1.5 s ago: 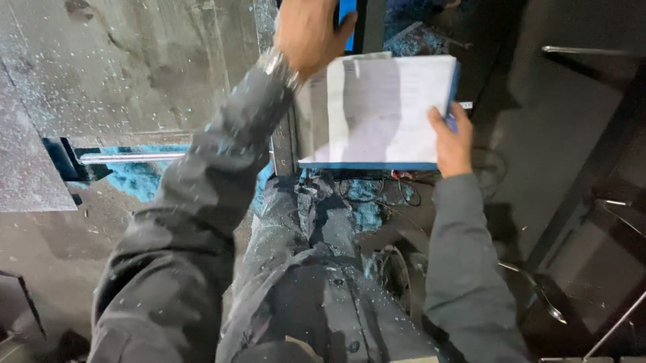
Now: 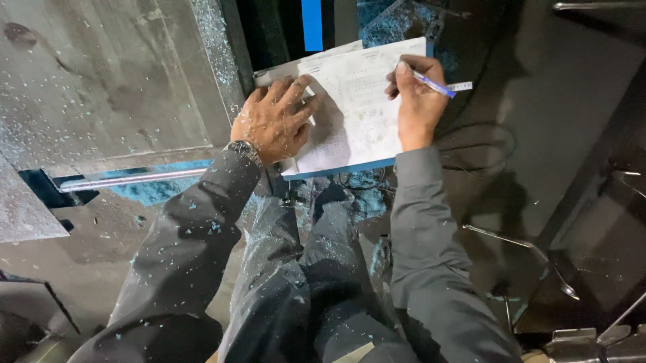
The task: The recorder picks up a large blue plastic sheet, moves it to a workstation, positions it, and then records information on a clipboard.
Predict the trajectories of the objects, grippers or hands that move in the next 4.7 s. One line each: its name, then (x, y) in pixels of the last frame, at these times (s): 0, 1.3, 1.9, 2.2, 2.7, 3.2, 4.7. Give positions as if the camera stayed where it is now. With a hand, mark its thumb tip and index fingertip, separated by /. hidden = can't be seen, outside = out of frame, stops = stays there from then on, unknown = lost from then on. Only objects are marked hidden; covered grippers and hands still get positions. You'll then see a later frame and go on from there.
blue clipboard with white papers: (348, 109) (350, 103) (352, 88) (352, 84) (353, 76) (351, 81) (339, 78)
blue and white ballpoint pen: (428, 82) (465, 80) hidden hidden hidden hidden (391, 45)
left hand: (305, 123)/(316, 95) (306, 120)/(316, 91) (302, 105)/(315, 74) (300, 100)/(313, 71) (299, 95)/(313, 64) (298, 98)/(310, 67) (295, 90)/(307, 63)
right hand: (412, 66)/(410, 58) (465, 57)/(444, 54) (444, 105)/(430, 109) (443, 106)/(431, 109) (431, 131)/(420, 131) (437, 100)/(426, 103) (361, 29)/(373, 27)

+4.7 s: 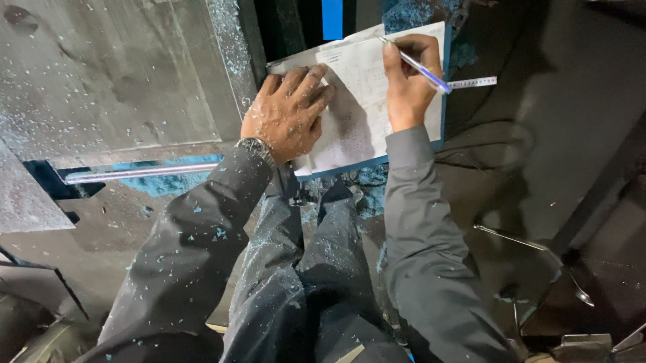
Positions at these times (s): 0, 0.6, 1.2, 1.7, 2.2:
blue clipboard with white papers: (361, 101) (356, 94) (357, 95) (360, 88) (377, 92)
blue and white ballpoint pen: (417, 66) (412, 75) (412, 75) (437, 52) hidden
right hand: (385, 50)/(397, 46) (386, 56)/(389, 50) (386, 55)/(388, 51) (406, 33)/(409, 28) outside

